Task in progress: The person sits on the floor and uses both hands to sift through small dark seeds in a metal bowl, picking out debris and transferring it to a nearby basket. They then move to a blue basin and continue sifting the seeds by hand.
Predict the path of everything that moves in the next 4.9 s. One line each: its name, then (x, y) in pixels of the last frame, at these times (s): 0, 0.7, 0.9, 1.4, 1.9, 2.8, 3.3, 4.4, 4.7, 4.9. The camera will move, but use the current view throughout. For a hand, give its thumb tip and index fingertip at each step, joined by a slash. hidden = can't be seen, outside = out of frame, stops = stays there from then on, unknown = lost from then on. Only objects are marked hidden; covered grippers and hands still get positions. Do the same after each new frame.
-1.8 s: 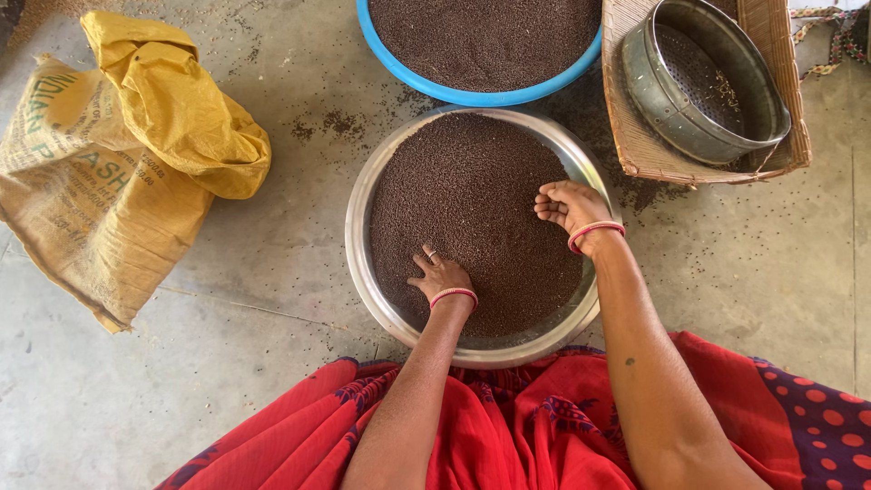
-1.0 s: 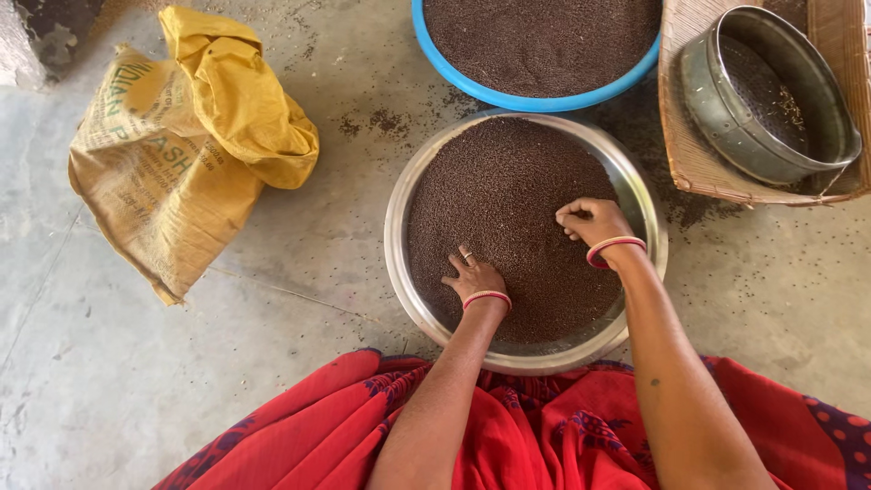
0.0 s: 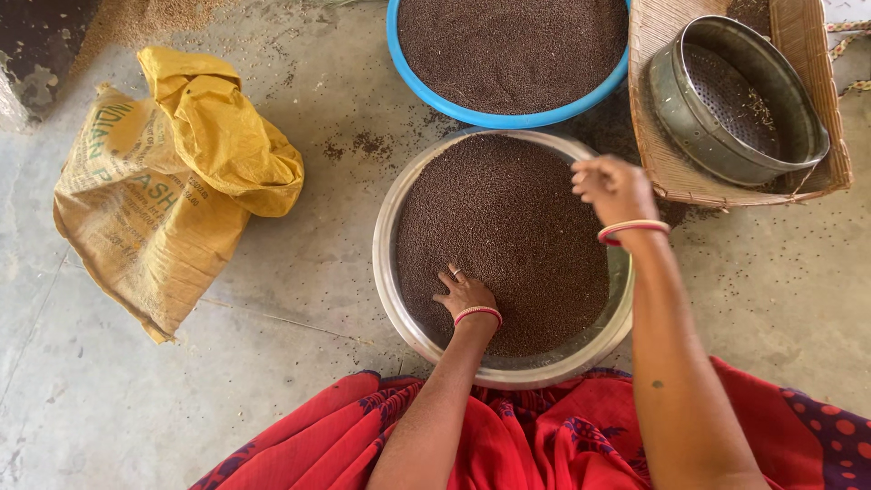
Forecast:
right hand: (586, 180)/(580, 172) (568, 229)/(565, 229) (564, 235)/(564, 230) (577, 197)/(570, 198) (529, 202)/(524, 198) (544, 190)/(539, 192) (536, 168)/(532, 166) (504, 174)/(508, 173) (554, 161)/(554, 159) (662, 92)/(682, 73)

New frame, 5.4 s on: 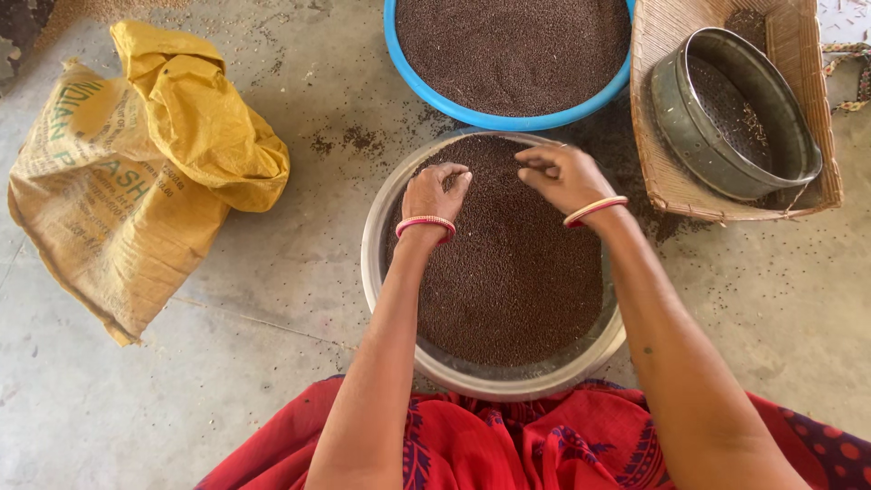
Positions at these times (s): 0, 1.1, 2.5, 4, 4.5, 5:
left hand: (469, 176)/(467, 174) (484, 243)/(482, 227) (450, 259)/(394, 244) (450, 257)/(420, 245) stops
right hand: (520, 178)/(519, 161) (513, 247)/(513, 219) (427, 237)/(428, 230) (459, 221)/(463, 221) (488, 235)/(487, 241) (473, 262)/(479, 259)

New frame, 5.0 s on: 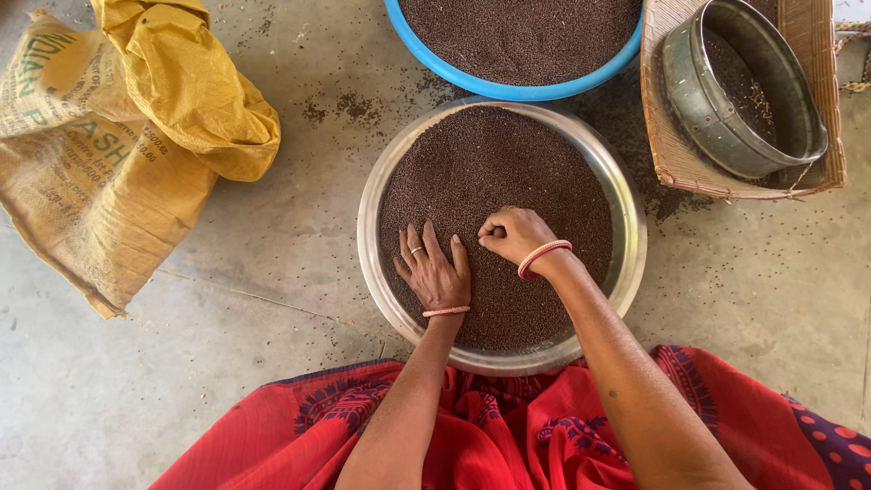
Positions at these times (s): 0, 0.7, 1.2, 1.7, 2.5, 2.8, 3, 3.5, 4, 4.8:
right hand: (481, 242)/(487, 240) (553, 213)/(548, 213) (513, 240)/(511, 230) (520, 221)/(520, 225) (536, 187)/(533, 187) (531, 190)/(532, 191) (545, 171)/(541, 176) (486, 249)/(486, 243) (485, 245)/(483, 239) (502, 251)/(498, 249)

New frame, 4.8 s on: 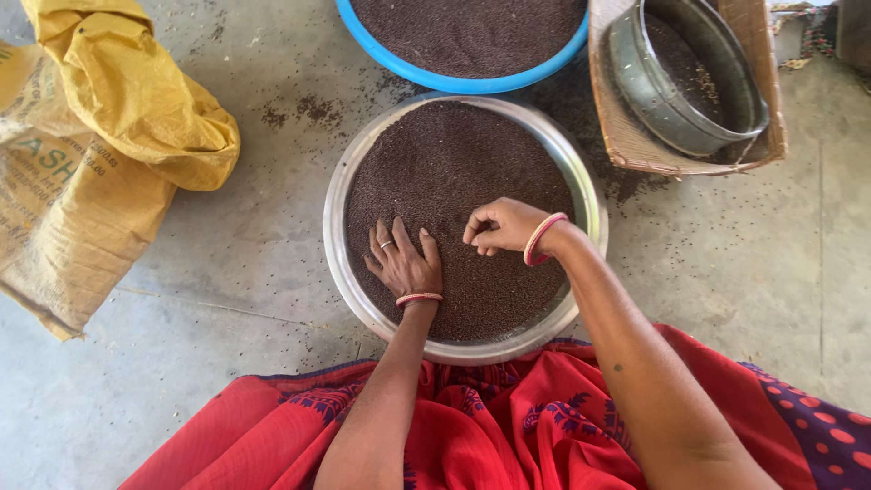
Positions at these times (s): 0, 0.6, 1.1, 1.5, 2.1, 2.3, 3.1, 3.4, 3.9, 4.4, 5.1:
left hand: (422, 232)/(395, 219) (430, 229)/(411, 214) (420, 179)/(415, 168) (432, 163)/(441, 180) (429, 87)/(439, 100) (441, 115)/(442, 139) (395, 148)/(400, 143) (401, 157)/(405, 152) (401, 161)/(405, 157) (422, 193)/(410, 182) (426, 212)/(409, 197)
right hand: (473, 242)/(469, 240) (657, 81)/(659, 79) (562, 178)/(570, 156) (529, 161)/(516, 168) (477, 96)/(466, 99) (468, 122)/(463, 125) (548, 147)/(541, 139) (537, 157)/(535, 151) (546, 147)/(542, 144) (713, 59)/(704, 45) (526, 167)/(504, 154)

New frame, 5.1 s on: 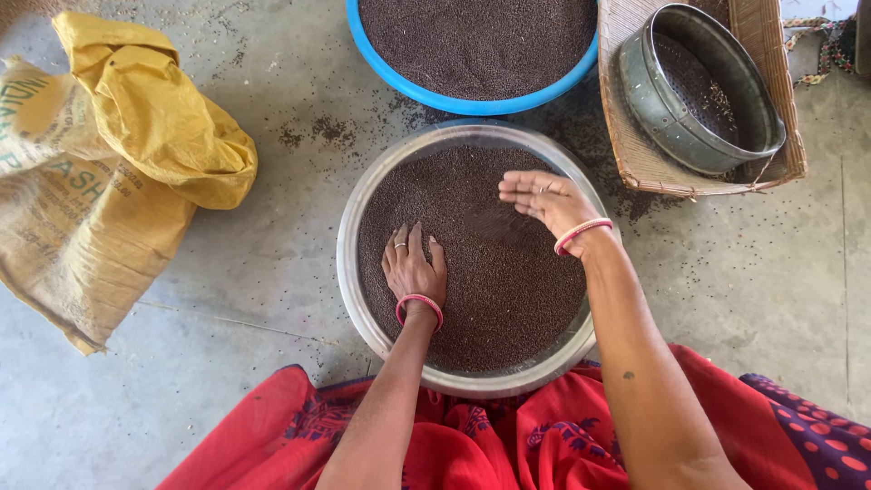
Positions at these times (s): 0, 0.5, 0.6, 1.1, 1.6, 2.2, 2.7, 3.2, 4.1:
left hand: (430, 240)/(414, 225) (429, 242)/(413, 227) (429, 242)/(413, 227) (431, 265)/(413, 228) (441, 273)/(415, 227) (438, 271)/(415, 226) stops
right hand: (529, 197)/(507, 184) (512, 210)/(504, 204) (498, 205)/(489, 198) (491, 227)/(476, 228) (529, 205)/(523, 202) (553, 238)/(551, 238) (547, 244)/(546, 244) (557, 253)/(548, 259) (558, 252)/(550, 255)

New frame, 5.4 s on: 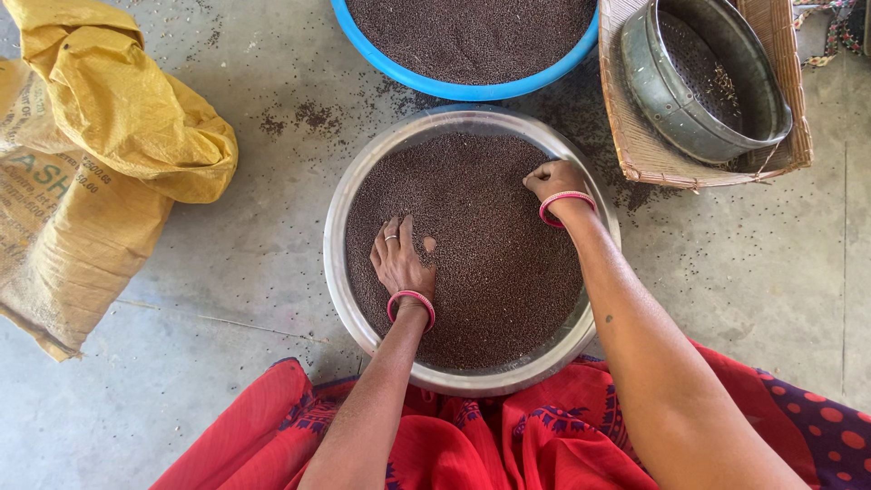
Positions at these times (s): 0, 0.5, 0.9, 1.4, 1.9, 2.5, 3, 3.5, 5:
left hand: (432, 270)/(409, 218) (428, 269)/(406, 218) (427, 266)/(407, 216) (432, 268)/(409, 214) (432, 267)/(408, 214) (419, 264)/(403, 218) (421, 254)/(402, 214) (429, 243)/(407, 213) (416, 283)/(383, 259)
right hand: (524, 182)/(528, 184) (501, 151)/(500, 156) (474, 147)/(470, 142) (467, 149)/(468, 145) (493, 133)/(492, 134) (728, 23)/(713, 16) (440, 281)/(442, 233) (457, 227)/(460, 196) (516, 230)/(539, 197)

